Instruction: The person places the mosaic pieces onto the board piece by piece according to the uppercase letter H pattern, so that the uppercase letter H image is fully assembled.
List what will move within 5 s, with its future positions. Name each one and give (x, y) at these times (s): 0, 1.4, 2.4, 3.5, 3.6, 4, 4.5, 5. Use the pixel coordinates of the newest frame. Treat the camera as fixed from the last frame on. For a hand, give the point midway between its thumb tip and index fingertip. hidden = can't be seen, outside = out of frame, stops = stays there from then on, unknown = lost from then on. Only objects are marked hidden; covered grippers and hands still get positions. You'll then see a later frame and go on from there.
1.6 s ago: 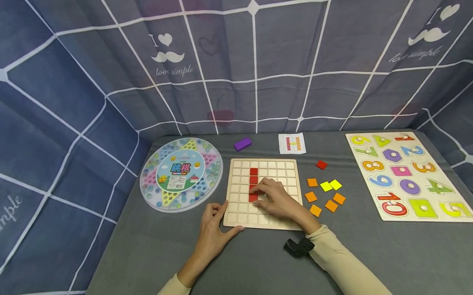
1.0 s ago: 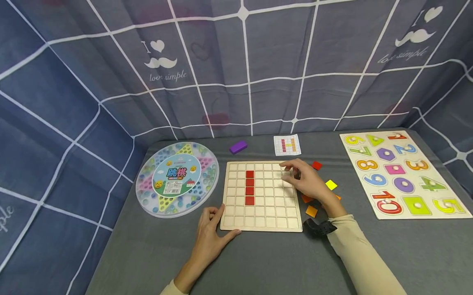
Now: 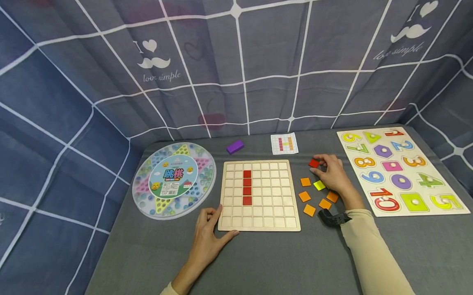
red square tile: (314, 164) (312, 165) (307, 164) (248, 203) (248, 206) (247, 210) stops
right hand: (313, 164) (313, 165) (308, 164) (247, 208) (247, 211) stops

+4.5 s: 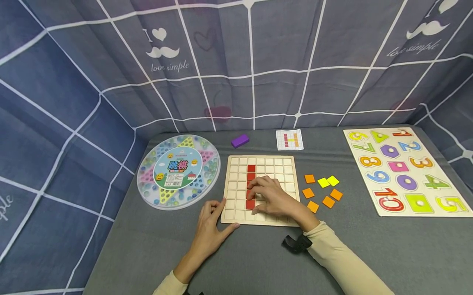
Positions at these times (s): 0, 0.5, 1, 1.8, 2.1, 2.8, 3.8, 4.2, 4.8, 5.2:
right hand: (249, 209) (249, 207) (249, 208) (249, 207) (249, 207) (268, 191) (319, 182) stops

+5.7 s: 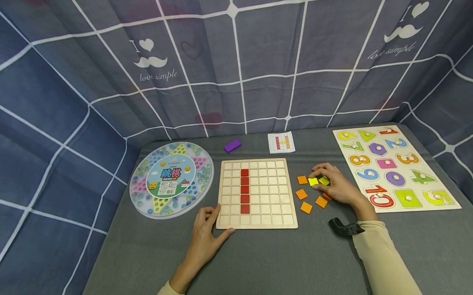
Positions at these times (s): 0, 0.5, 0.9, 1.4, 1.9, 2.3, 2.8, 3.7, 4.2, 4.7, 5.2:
yellow square tile: (313, 181) (312, 181) (312, 179) (304, 178) (273, 182) (254, 187) stops
right hand: (312, 184) (311, 184) (310, 181) (301, 180) (270, 186) (251, 191) stops

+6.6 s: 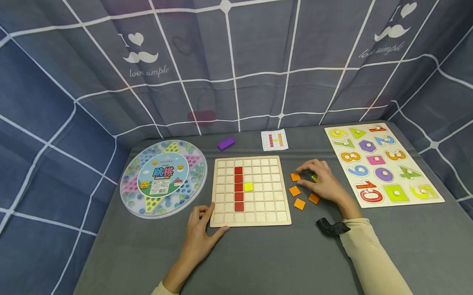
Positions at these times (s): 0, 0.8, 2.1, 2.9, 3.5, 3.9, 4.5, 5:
yellow square tile: (315, 177) (311, 176) (309, 177) (308, 177) (308, 177) (296, 177) (258, 184) (257, 186)
right hand: (297, 179) (307, 179) (309, 178) (308, 178) (308, 178) (294, 179) (256, 187) (255, 188)

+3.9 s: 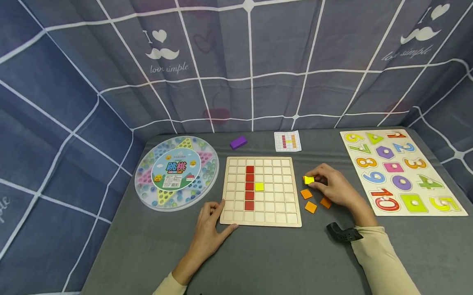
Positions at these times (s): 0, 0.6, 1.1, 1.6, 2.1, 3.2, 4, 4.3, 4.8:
yellow square tile: (309, 179) (270, 184) stops
right hand: (307, 181) (267, 187) (266, 188) (264, 189) (263, 189) (274, 184) (305, 180) stops

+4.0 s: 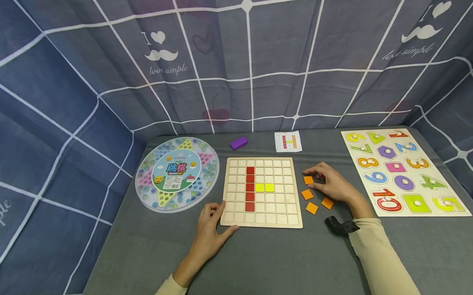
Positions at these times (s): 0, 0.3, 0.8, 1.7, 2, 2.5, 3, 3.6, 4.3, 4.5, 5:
orange square tile: (308, 179) (308, 179) (308, 179) (308, 178) (307, 178) (288, 172) (278, 169) stops
right hand: (306, 181) (306, 181) (306, 180) (307, 180) (306, 179) (286, 173) (275, 170) (274, 172) (275, 172) (275, 172) (278, 171)

